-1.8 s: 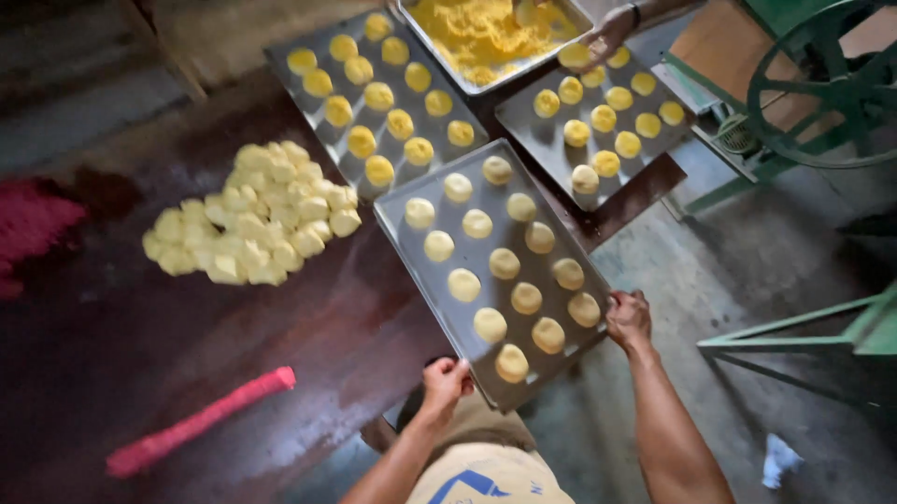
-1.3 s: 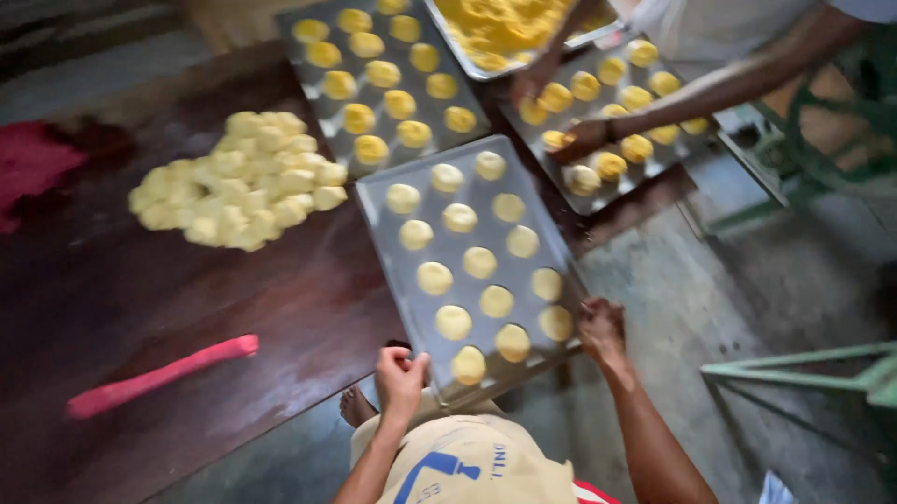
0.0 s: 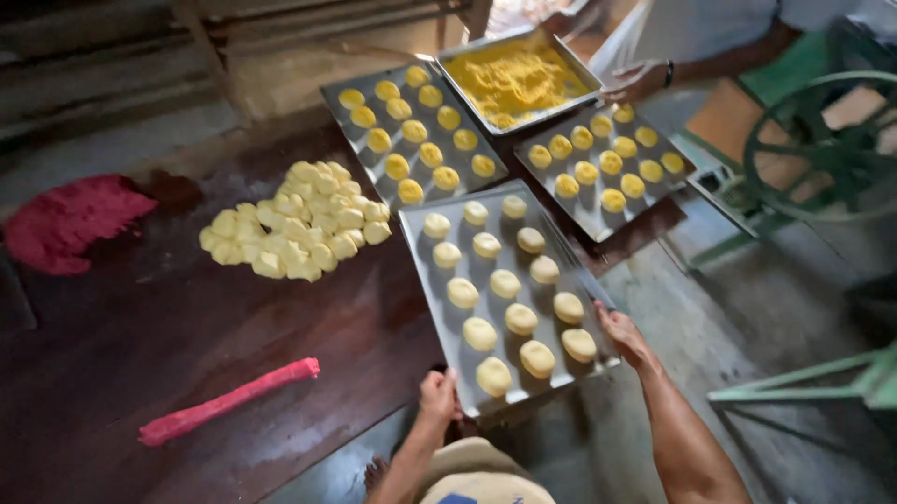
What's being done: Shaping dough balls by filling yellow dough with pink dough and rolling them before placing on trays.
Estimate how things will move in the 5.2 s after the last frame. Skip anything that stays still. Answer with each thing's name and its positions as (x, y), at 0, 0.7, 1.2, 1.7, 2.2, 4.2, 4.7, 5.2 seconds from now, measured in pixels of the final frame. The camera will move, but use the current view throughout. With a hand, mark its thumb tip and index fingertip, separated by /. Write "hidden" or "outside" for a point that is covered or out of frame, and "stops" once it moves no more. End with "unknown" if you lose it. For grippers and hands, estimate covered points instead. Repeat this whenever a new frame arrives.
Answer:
metal tray of pale dough balls: (505, 294) (484, 303) (561, 347) (560, 346) (560, 347) (641, 185) (623, 196) (580, 182)
left hand: (455, 366)/(454, 387) (410, 357)/(412, 381) (462, 373)/(453, 383) (441, 390)/(443, 396) (361, 470)/(360, 482) unknown
right hand: (597, 301)/(606, 329) (570, 333)/(568, 363) (609, 424)/(596, 451) (611, 443)/(598, 451) (613, 440)/(595, 477) (636, 239)/(627, 257) (624, 254)/(649, 269) (421, 366)/(424, 359)

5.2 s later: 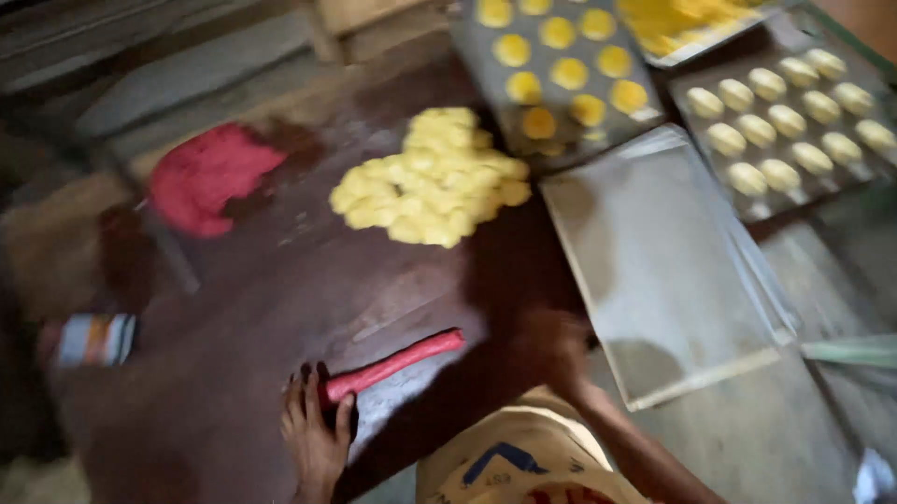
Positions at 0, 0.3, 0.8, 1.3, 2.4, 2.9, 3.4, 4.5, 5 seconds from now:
shiny metal baking tray: (656, 269) (656, 269) (634, 264) (619, 271) (639, 268) stops
pale yellow dough ball: hidden hidden hidden hidden (502, 176) (508, 153) (444, 365) (469, 401) (515, 385)
left hand: (349, 401)/(312, 375) (362, 390)/(338, 379) (451, 372)/(442, 361) (360, 415)/(344, 407) (363, 402)/(334, 380) (422, 377)/(420, 372) (439, 367)/(449, 376) (457, 403)/(461, 402) (518, 401)/(515, 369)
right hand: (552, 327)/(553, 319) (659, 328)/(674, 359) (724, 338)/(693, 362) (711, 356)/(685, 363) (509, 193)/(508, 178) (506, 157)/(510, 158) (454, 367)/(446, 351) (498, 367)/(487, 359) (519, 407)/(512, 358)

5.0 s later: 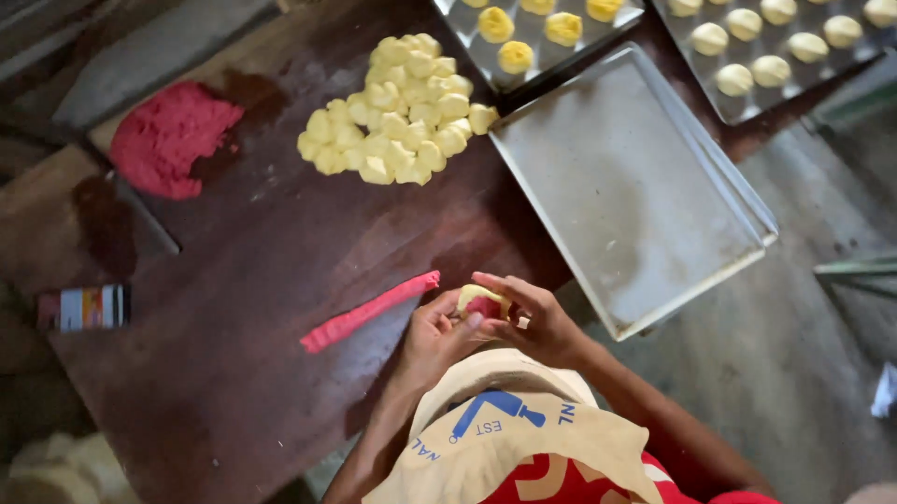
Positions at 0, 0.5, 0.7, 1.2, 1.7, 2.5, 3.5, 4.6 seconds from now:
pale yellow dough ball: (482, 302) (445, 319) (455, 321) (538, 296) (513, 299) (484, 278) (481, 295) (531, 128)
left hand: (486, 318)/(483, 289) (454, 336)/(441, 296) (462, 328)/(453, 304) (544, 312)/(548, 305) (513, 315)/(508, 283) (483, 289)/(483, 283) (381, 318)/(383, 308) (406, 337)/(402, 333)
right hand: (487, 323)/(477, 276) (457, 330)/(450, 295) (464, 328)/(454, 308) (544, 325)/(535, 288) (522, 298)/(513, 286) (488, 308)/(480, 291) (487, 288)/(492, 289) (503, 168)/(504, 133)

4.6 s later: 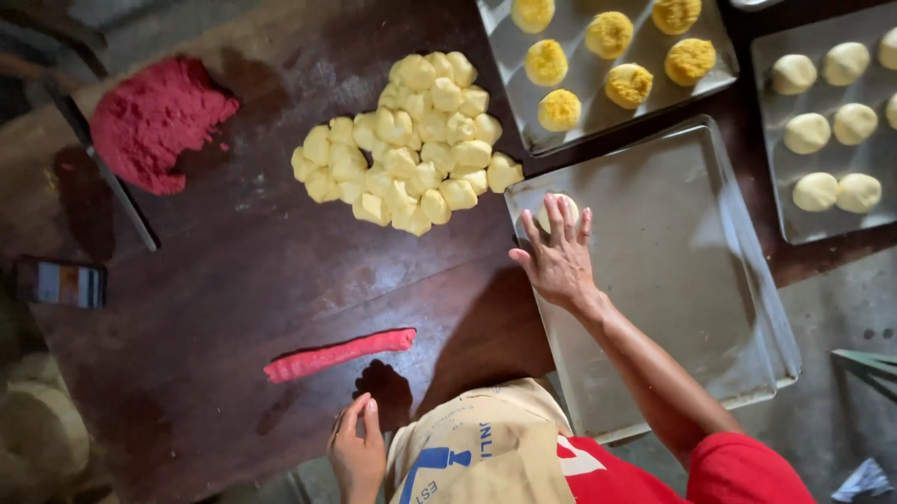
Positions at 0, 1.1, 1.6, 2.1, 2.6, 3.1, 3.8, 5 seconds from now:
pale yellow dough ball: (503, 172) (503, 172) (503, 172) (501, 175) (388, 373) (323, 427) (430, 394) (415, 468)
left hand: (369, 406)/(368, 397) (282, 449)/(282, 439) (245, 417)/(246, 403) (356, 401)/(356, 390) (374, 357)/(394, 367) (320, 424)/(315, 421) (418, 396)/(423, 383) (413, 475)/(417, 474)
right hand: (513, 250)/(524, 211) (492, 308)/(510, 302) (482, 338)/(487, 320) (487, 181)/(500, 168) (383, 366)/(383, 345) (404, 380)/(397, 359) (440, 401)/(431, 392) (417, 501)/(403, 496)

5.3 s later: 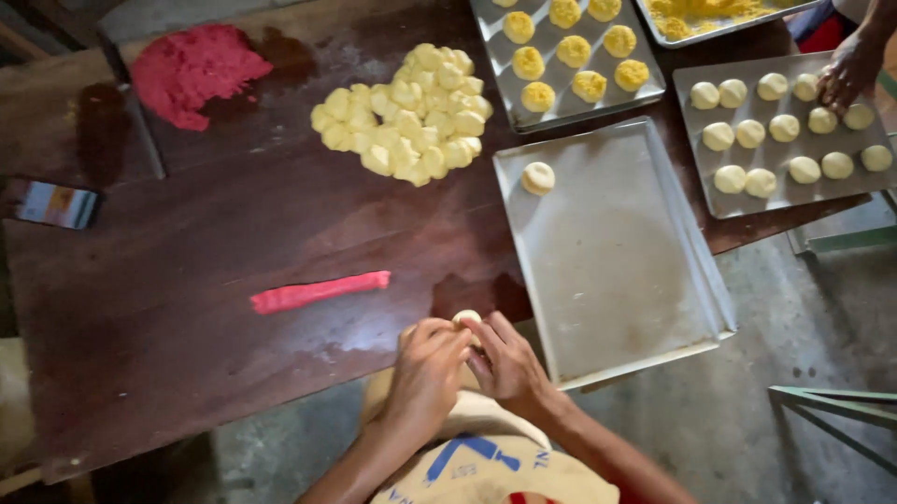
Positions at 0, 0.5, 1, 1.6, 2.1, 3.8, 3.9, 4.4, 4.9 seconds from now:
pale yellow dough ball: (467, 322) (441, 303) (434, 295) (435, 288) (435, 298) (585, 169) stops
pale yellow dough ball: hidden hidden hidden hidden hidden (340, 315) (321, 321) (221, 353) (380, 299)
left hand: (463, 352)/(469, 349) (435, 326)/(432, 297) (431, 305)/(432, 294) (429, 321)/(434, 290) (353, 284)/(361, 277) (338, 314)/(354, 308) (312, 313)/(327, 319) (206, 356)/(221, 367) (378, 300)/(378, 300)
right hand: (467, 352)/(458, 321) (450, 308)/(444, 303) (434, 308)/(430, 286) (426, 354)/(428, 300) (431, 293)/(440, 286) (334, 292)/(333, 295) (315, 305)/(318, 309) (374, 288)/(358, 277) (391, 303)/(395, 295)

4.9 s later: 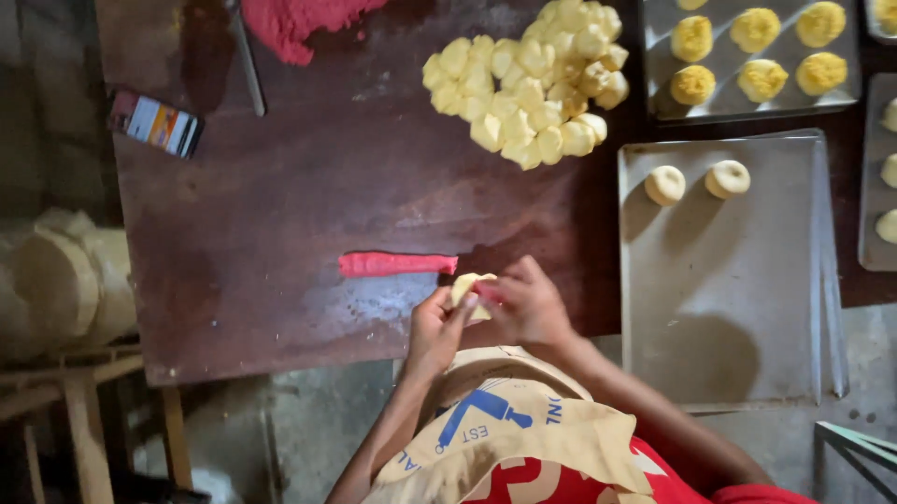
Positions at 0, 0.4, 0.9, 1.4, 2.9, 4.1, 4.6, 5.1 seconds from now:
pale yellow dough ball: (472, 295) (477, 295) (484, 349) (582, 357) (528, 295) (662, 270) (792, 176) (792, 176)
left hand: (470, 297)/(468, 295) (475, 300)/(483, 280) (479, 367)/(486, 333) (576, 396)/(590, 392) (522, 300)/(530, 293) (413, 258)/(418, 248) (434, 286)/(434, 281) (410, 131)/(409, 128)
right hand: (485, 305)/(492, 299) (474, 318)/(484, 280) (487, 372)/(494, 340) (581, 397)/(590, 364) (510, 340)/(529, 303) (677, 303)/(689, 277) (590, 220)/(585, 222) (605, 255)/(604, 230)

